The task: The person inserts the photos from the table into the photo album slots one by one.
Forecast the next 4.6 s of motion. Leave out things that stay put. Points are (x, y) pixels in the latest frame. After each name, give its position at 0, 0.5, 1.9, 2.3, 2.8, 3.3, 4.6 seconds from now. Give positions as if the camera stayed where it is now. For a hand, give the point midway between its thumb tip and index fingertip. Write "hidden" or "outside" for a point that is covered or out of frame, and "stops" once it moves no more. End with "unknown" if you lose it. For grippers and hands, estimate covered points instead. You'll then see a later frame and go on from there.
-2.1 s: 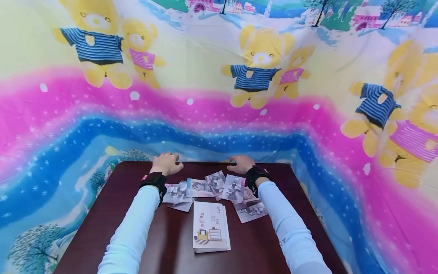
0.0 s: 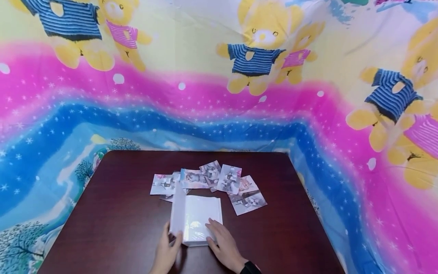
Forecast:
white photo album: (198, 218) (184, 221) stops
gray kitten photo with pink flower: (229, 179) (229, 179) (229, 179) (229, 179) (228, 178) (233, 178) (204, 201)
left hand: (176, 226) (150, 235) (201, 235) (201, 238) (201, 236) (199, 218) (192, 200)
right hand: (207, 232) (205, 239) (237, 194) (238, 196) (238, 192) (242, 190) (216, 216)

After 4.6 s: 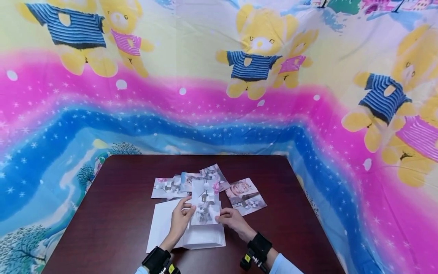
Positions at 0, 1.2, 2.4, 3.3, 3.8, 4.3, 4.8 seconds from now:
gray kitten photo with pink flower: (205, 202) (209, 182) (202, 181) (202, 185) (203, 184) (200, 190) (199, 195)
left hand: (193, 202) (199, 212) (204, 216) (203, 216) (203, 214) (203, 214) (202, 231)
right hand: (217, 218) (218, 179) (211, 181) (213, 184) (215, 181) (209, 182) (205, 181)

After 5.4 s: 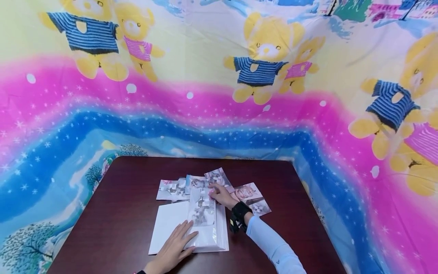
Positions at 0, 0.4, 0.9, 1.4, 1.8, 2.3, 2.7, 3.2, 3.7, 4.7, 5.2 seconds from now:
gray kitten photo with pink flower: (203, 206) (203, 214) (203, 221) (203, 223) (203, 223) (203, 224) (200, 222) hidden hidden hidden hidden
left hand: (197, 241) (196, 240) (197, 241) (196, 241) (196, 241) (196, 242) (192, 222) (168, 206) (167, 220) (199, 233) (200, 238)
right hand: (209, 191) (207, 197) (208, 202) (208, 203) (207, 203) (206, 206) (205, 198) (183, 222) (205, 215) (233, 190) (231, 191)

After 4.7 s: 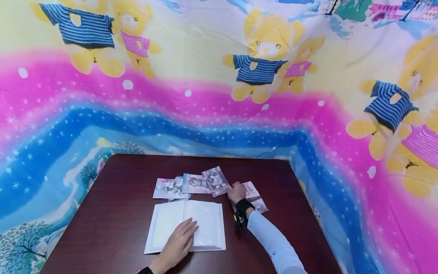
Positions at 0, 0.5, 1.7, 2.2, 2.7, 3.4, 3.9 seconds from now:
gray-and-white cat photo, mauve background: (216, 181) (216, 182) (204, 196) (201, 199) (201, 203) (209, 183) (203, 180)
left hand: (196, 232) (197, 238) (192, 202) (188, 208) (187, 214) (203, 222) (203, 223)
right hand: (230, 188) (229, 189) (217, 212) (212, 208) (212, 200) (220, 181) (213, 179)

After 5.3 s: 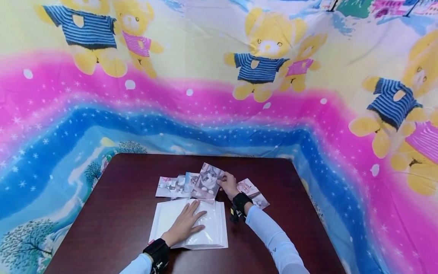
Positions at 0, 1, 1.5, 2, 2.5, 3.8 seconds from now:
gray-and-white cat photo, mauve background: (208, 183) (205, 186) (202, 193) (202, 197) (202, 200) (201, 220)
left hand: (205, 220) (205, 219) (204, 226) (204, 234) stops
right hand: (218, 181) (213, 173) (208, 178) (208, 183) (207, 187) (205, 200)

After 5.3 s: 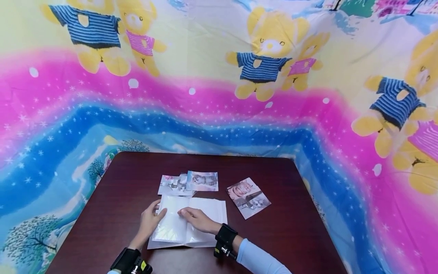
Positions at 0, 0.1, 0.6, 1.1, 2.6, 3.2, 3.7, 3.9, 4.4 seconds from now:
kitten photo, blue and pink background: (203, 181) (203, 181) (203, 181) (203, 181) (200, 180) (200, 184) (200, 196) (199, 199) (200, 210)
left hand: (164, 205) (162, 207) (168, 213) (173, 218) (196, 233) (194, 203) (194, 201) (192, 203) (190, 205)
right hand: (181, 213) (181, 214) (203, 200) (214, 196) (216, 189) (215, 194) (208, 209) (210, 206) (211, 207)

